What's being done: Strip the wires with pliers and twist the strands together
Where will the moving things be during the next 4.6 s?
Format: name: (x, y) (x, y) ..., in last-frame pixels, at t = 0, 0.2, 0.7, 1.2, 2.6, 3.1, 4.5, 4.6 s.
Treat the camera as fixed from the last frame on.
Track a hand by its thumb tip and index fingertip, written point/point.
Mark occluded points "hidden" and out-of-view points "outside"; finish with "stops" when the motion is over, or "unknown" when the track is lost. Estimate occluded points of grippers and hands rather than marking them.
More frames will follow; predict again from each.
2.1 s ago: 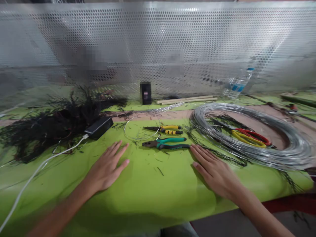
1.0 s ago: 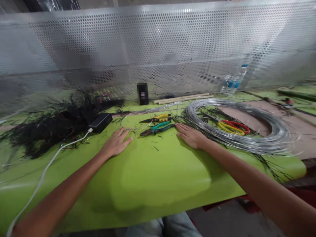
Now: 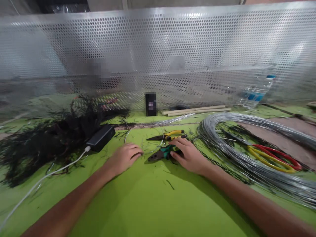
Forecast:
left hand: (142, 156)/(142, 151) (141, 157)/(142, 150) (127, 173)/(119, 154) (116, 171)/(114, 157) (37, 222)/(51, 193) (54, 213)/(62, 188) (86, 188)/(89, 167) (85, 189)/(89, 167)
right hand: (169, 150)/(167, 143) (170, 150)/(166, 142) (191, 165)/(190, 149) (189, 169)/(189, 153) (186, 166)/(185, 151) (188, 165)/(187, 151) (117, 141)/(117, 136) (115, 140)/(117, 135)

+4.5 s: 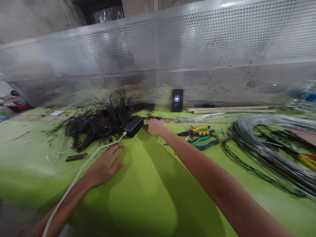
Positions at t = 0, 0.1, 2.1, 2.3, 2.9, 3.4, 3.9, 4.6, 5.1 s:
silver wire loop: (175, 130) (175, 130) (175, 130) (175, 130) (175, 130) (175, 130) (176, 130) (182, 135) (166, 126)
right hand: (145, 129)/(145, 125) (143, 128)/(144, 124) (130, 144)/(134, 135) (130, 140)/(134, 132) (141, 136)/(143, 131) (204, 127)/(204, 126) (201, 133)/(197, 125) (207, 128)/(200, 116) (195, 147)/(197, 144)

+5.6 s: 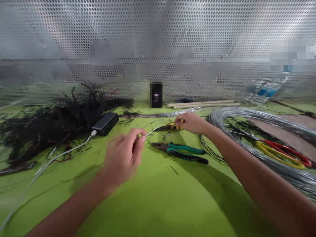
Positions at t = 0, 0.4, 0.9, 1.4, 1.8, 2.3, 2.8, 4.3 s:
silver wire loop: (148, 134) (143, 133) (146, 135) (148, 136) (144, 134) (159, 132) (136, 134) (130, 139)
short thin wire strand: hidden hidden hidden (176, 123) (178, 120) (190, 122) hidden hidden
left hand: (143, 137)/(144, 138) (140, 136)/(141, 135) (143, 138)/(146, 135) (144, 139)/(147, 137) (143, 136)/(144, 137) (140, 136)/(145, 137) (120, 126)/(130, 114) (115, 127)/(119, 121)
right hand: (172, 127)/(174, 126) (172, 139)/(174, 136) (175, 138)/(179, 136) (180, 131)/(180, 132) (177, 124)/(178, 128) (188, 125)/(188, 135) unknown

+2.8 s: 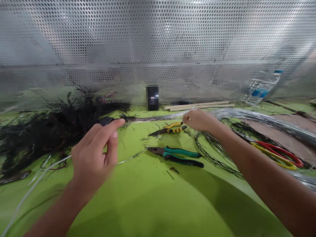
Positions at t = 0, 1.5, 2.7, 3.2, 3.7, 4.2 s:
silver wire loop: (131, 140) (123, 143) (167, 187) (166, 165) (170, 170) (162, 180)
long thin wire strand: hidden hidden (181, 115) (185, 117) (189, 119) (194, 122)
left hand: (114, 134)/(124, 122) (109, 135)/(113, 130) (145, 156)/(149, 140) (137, 161)/(148, 161) (135, 175)/(155, 174) (154, 196)/(168, 193)

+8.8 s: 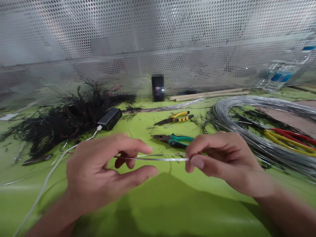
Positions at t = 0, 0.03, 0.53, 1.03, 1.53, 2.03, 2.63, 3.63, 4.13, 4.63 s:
silver wire loop: (156, 159) (155, 158) (156, 151) (157, 152) (159, 159) (151, 152) (157, 154) (153, 159) (146, 163) (164, 154)
long thin wire strand: hidden hidden hidden (226, 176) (227, 204) (237, 191) (225, 192) (252, 198) (213, 180) (264, 163)
left hand: (155, 162)/(151, 150) (154, 160)/(151, 149) (138, 149)/(149, 146) (138, 147)/(148, 146) (159, 164)/(157, 171) (125, 141)/(129, 152) (143, 173)/(160, 164) unknown
right hand: (188, 160)/(190, 172) (188, 159)/(191, 170) (192, 145)/(193, 152) (190, 148)/(186, 160) (172, 172)/(170, 172) (183, 151)/(181, 157) (180, 159)/(180, 167) (188, 169)/(189, 181) (184, 177)/(189, 192) (198, 160)/(206, 170)

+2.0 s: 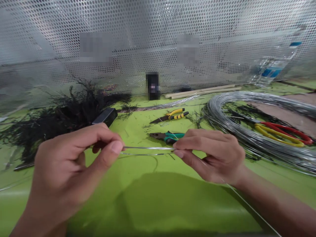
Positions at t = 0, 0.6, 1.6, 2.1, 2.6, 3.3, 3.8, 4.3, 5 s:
silver wire loop: (144, 151) (150, 153) (146, 158) (140, 162) (157, 152) (152, 164) (162, 149) (159, 149) (167, 141)
long thin wire strand: (226, 184) (214, 185) (238, 189) (203, 175) (250, 156) (227, 164) hidden hidden hidden
left hand: (117, 141)/(122, 152) (136, 172)/(153, 163) unknown
right hand: (176, 148)/(174, 154) (173, 157)/(172, 164) (180, 166)/(181, 177) (177, 174)/(182, 188) (190, 156)/(197, 166) (185, 177)/(190, 182) (192, 149)/(197, 155) (196, 145)/(200, 148) (221, 119)/(222, 120)

